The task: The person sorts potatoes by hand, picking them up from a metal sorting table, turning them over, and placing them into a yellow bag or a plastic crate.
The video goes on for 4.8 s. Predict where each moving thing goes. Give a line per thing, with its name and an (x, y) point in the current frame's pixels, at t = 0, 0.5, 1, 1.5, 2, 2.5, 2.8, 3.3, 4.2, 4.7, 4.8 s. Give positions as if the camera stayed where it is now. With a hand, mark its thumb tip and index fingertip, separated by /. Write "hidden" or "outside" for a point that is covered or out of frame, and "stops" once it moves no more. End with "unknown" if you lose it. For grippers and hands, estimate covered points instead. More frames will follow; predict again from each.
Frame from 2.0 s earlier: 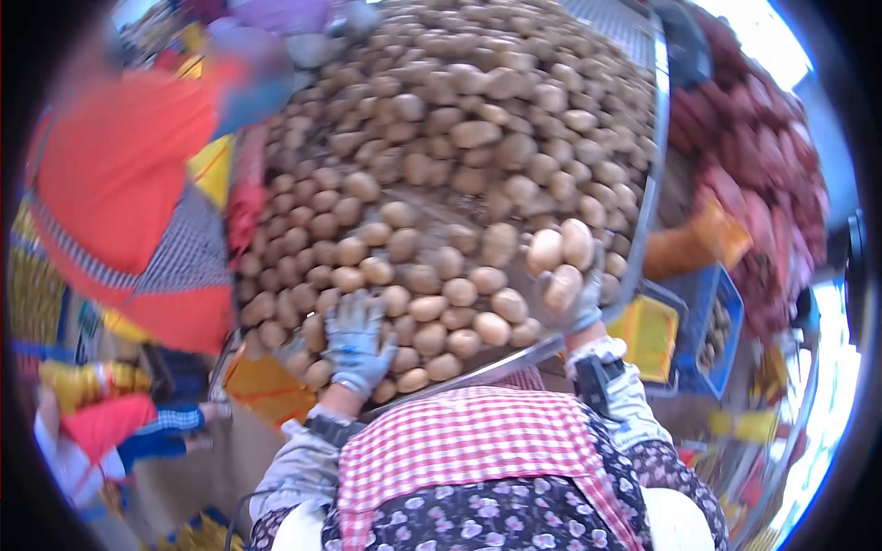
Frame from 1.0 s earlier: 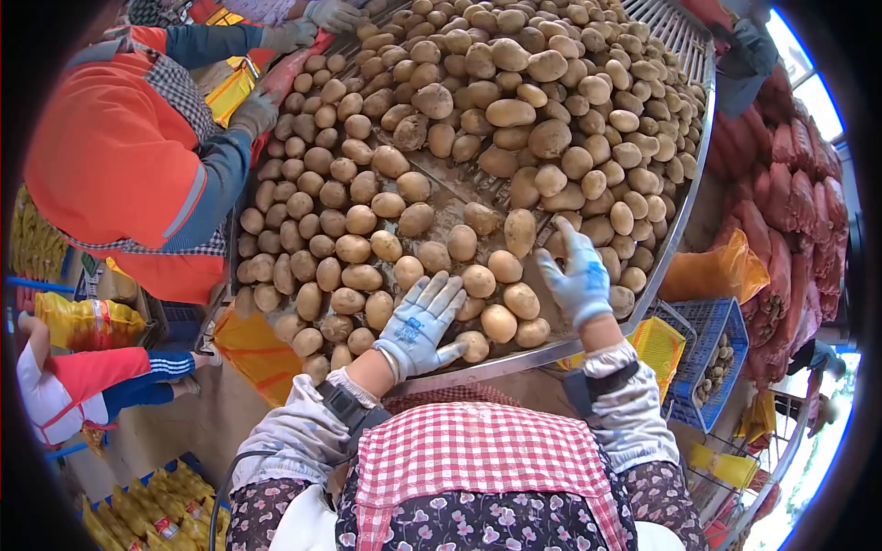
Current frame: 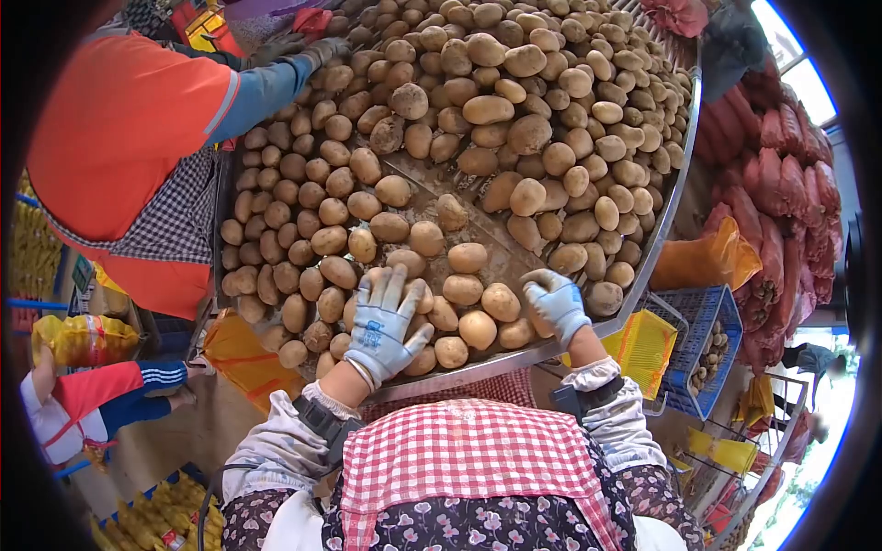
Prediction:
oblong tan potato: (542, 315) (530, 234) (489, 202) (500, 241) (594, 326) hidden hidden hidden hidden hidden hidden
oval tan potato: (500, 191) (500, 191) (497, 191) (494, 190) (601, 278) hidden hidden hidden hidden hidden hidden
large rough blemished potato: (387, 134) (387, 134) (387, 134) (386, 130) (416, 217) (470, 270) (460, 294) (404, 276) (412, 260) (431, 271) (430, 266)
left hand: (422, 323)/(420, 282) (396, 256)/(395, 223) (398, 211)/(388, 173) (397, 150)/(379, 115) (396, 188)/(432, 195) (461, 248)/(482, 242) (445, 263)/(471, 262) (388, 259)/(407, 250) (385, 220)/(421, 224) (402, 234)/(432, 239) (395, 225)/(433, 232)
right hand: (529, 280)/(523, 275) (523, 220)/(520, 210) (490, 216)/(498, 186) (526, 181)/(481, 186) (642, 285)/(591, 269) (622, 313)/(622, 284) (446, 307)/(443, 255) (396, 303)/(404, 252) (442, 246)/(431, 247) (446, 246)/(437, 252) (459, 236)/(441, 247)

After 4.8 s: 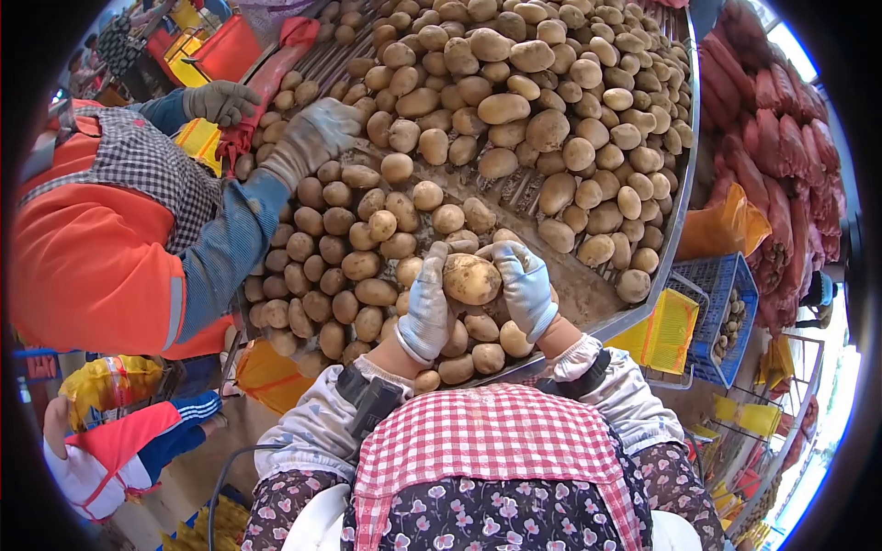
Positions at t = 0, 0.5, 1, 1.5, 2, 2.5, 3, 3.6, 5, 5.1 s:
large rough blemished potato: (471, 280) (420, 247) (474, 275) (596, 337) hidden hidden hidden hidden hidden hidden
large brown oval potato: (557, 193) (557, 193) (557, 193) (557, 193) (557, 193) (557, 193) (537, 202) (606, 202) (612, 252) (609, 261)
large smooth long potato: (504, 107) (504, 107) (504, 107) (504, 107) (504, 107) (504, 107) (504, 107) (504, 107) (522, 159) (519, 174)
left hand: (434, 244)/(471, 246) (394, 219)/(436, 226) (449, 250)/(494, 252) (450, 282)/(447, 258) (432, 269)/(405, 227) (411, 332)/(379, 291) (461, 298)/(451, 265) (514, 239)/(502, 216) (526, 181)/(506, 142) (526, 195)/(505, 160)
right hand: (497, 247)/(479, 258) (634, 376)/(636, 382) (461, 313)/(475, 243) (607, 328)/(581, 321) (731, 308)/(724, 299) (560, 248)/(550, 216) (528, 221)/(538, 196) (622, 170)/(600, 168) (636, 209)/(605, 190) (630, 222)/(601, 205)

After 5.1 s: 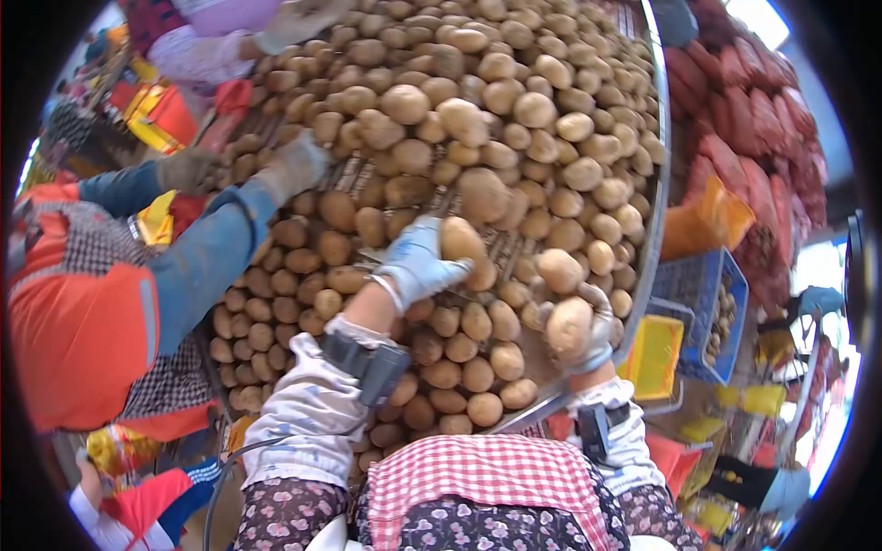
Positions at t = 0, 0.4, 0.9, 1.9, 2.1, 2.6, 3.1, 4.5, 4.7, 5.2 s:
large brown oval potato: (569, 328) (563, 352) (563, 371) hidden hidden hidden hidden hidden hidden hidden
rounded tan potato: (558, 270) (557, 294) (581, 316) hidden hidden hidden hidden hidden hidden hidden
large smooth long potato: (463, 245) (457, 224) (560, 354) hidden hidden hidden hidden hidden hidden hidden
long tan potato: hidden hidden hidden hidden hidden (469, 259) (425, 305) (531, 391) (592, 393) hidden
plump pale potato: hidden hidden hidden hidden hidden hidden (485, 314) (548, 333) (614, 349) hidden
plump pale potato: hidden hidden hidden hidden hidden hidden hidden (506, 356) (573, 357) hidden
left hand: (474, 265)/(450, 224) (464, 235)/(442, 209) (570, 380)/(536, 295) (534, 333)/(522, 296) (519, 241)/(514, 197) (473, 266)/(459, 216) (409, 285)/(429, 259) (507, 374)/(506, 313) (463, 378)/(445, 325) (382, 388)/(350, 356)
right hand: (591, 282)/(558, 266) (589, 298)/(553, 283) (613, 318)/(570, 305) (599, 272)/(607, 240) (557, 246)/(567, 216) (542, 263)/(553, 227) (515, 285)/(477, 281) (587, 332)/(517, 319) (640, 354)/(598, 331) (684, 339)/(669, 334)

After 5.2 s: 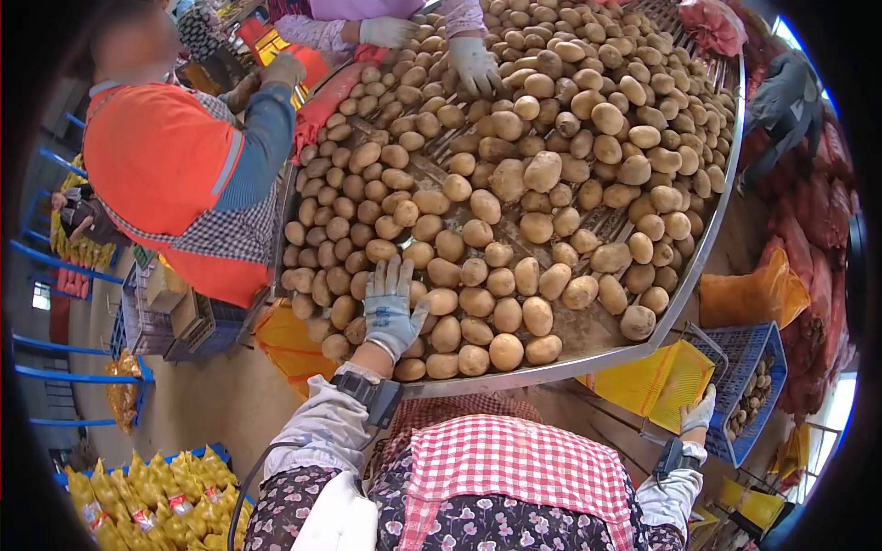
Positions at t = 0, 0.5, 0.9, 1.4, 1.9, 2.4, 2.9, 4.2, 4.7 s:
handful of small potatoes: hidden (548, 278) (519, 272) (493, 239) (494, 243) (477, 246) (474, 254) (473, 298) (515, 316)
left hand: (423, 302)/(407, 260) (411, 257)/(403, 235) (387, 166)/(367, 171) (391, 238)/(358, 207) (374, 216)/(359, 185) (393, 193)/(387, 182) (361, 248)/(350, 230) (393, 284)/(385, 241) (391, 294)/(381, 255)
right hand: (713, 379)/(700, 371) (545, 273)/(549, 241) (519, 259)/(524, 240) (495, 213)/(483, 208) (497, 210)/(484, 212) (476, 212)/(465, 214) (483, 217)/(455, 231) (472, 280)/(457, 264) (558, 282)/(510, 264)

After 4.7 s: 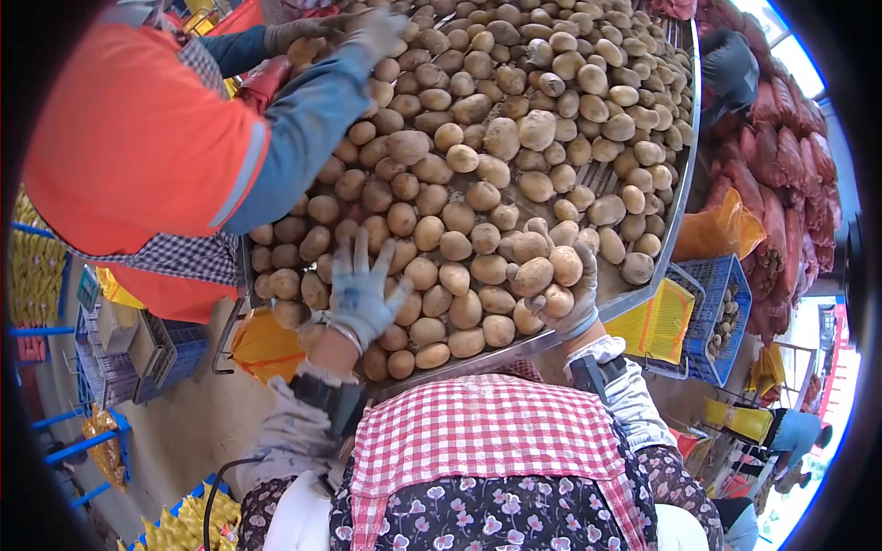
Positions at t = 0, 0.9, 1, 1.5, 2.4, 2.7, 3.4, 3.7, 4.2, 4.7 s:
handful of small potatoes: (550, 278) (661, 403) (671, 429) hidden hidden hidden hidden hidden hidden hidden
pair of small round potatoes: hidden hidden hidden hidden (548, 269) (550, 263) (562, 237) (550, 239) (548, 246) (555, 233)
large plump brown potato: (408, 146) (408, 146) (408, 146) (408, 146) (408, 146) (408, 146) (408, 146) (408, 146) (480, 168) (461, 213)
left hand: (397, 276)/(378, 234) (470, 236)/(461, 205) (476, 237)/(469, 204) (463, 271)/(448, 218) (419, 188)/(396, 155) (421, 201)/(411, 167) (428, 210)/(420, 183) (411, 162)/(418, 133) (475, 181)/(475, 145) (422, 189)/(416, 161)
right hand: (588, 240)/(535, 226) (680, 413)/(674, 396) (686, 438)/(682, 424) (711, 405)/(703, 395) (541, 260)/(533, 259) (540, 241)/(530, 242) (560, 211)/(550, 210) (545, 223)/(538, 211) (552, 210)/(527, 204) (564, 208)/(553, 206)

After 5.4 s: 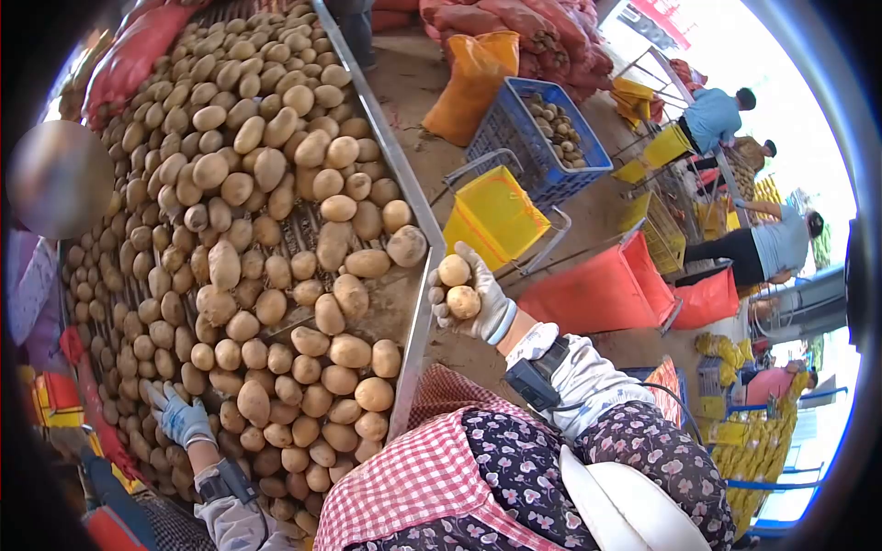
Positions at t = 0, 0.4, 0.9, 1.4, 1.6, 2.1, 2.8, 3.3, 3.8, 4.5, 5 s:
pair of small round potatoes: (459, 287) (658, 267) hidden hidden hidden hidden hidden hidden hidden hidden hidden
small yellowish potato: hidden (167, 406) (375, 300) (341, 314) (351, 356) hidden hidden hidden hidden hidden hidden
left hand: (190, 402)/(166, 384) (174, 397)/(157, 399) (303, 360)/(287, 323) (297, 443)/(250, 451) (316, 470)/(272, 475) (323, 535)/outside (295, 510)/(263, 506) (311, 513)/(276, 509) (358, 497)/(340, 508) (333, 506)/(297, 497) (280, 478)/(246, 471)
right hand: (464, 242)/(439, 278) (667, 260)/(658, 258) (387, 266)/(356, 280) (333, 326)/(319, 298) (371, 417)/(319, 403) (380, 460)/(332, 465) (369, 472)/(324, 482) (358, 432)/(323, 429) (359, 415)/(329, 409) (330, 434)/(327, 424) (346, 455)/(335, 426)

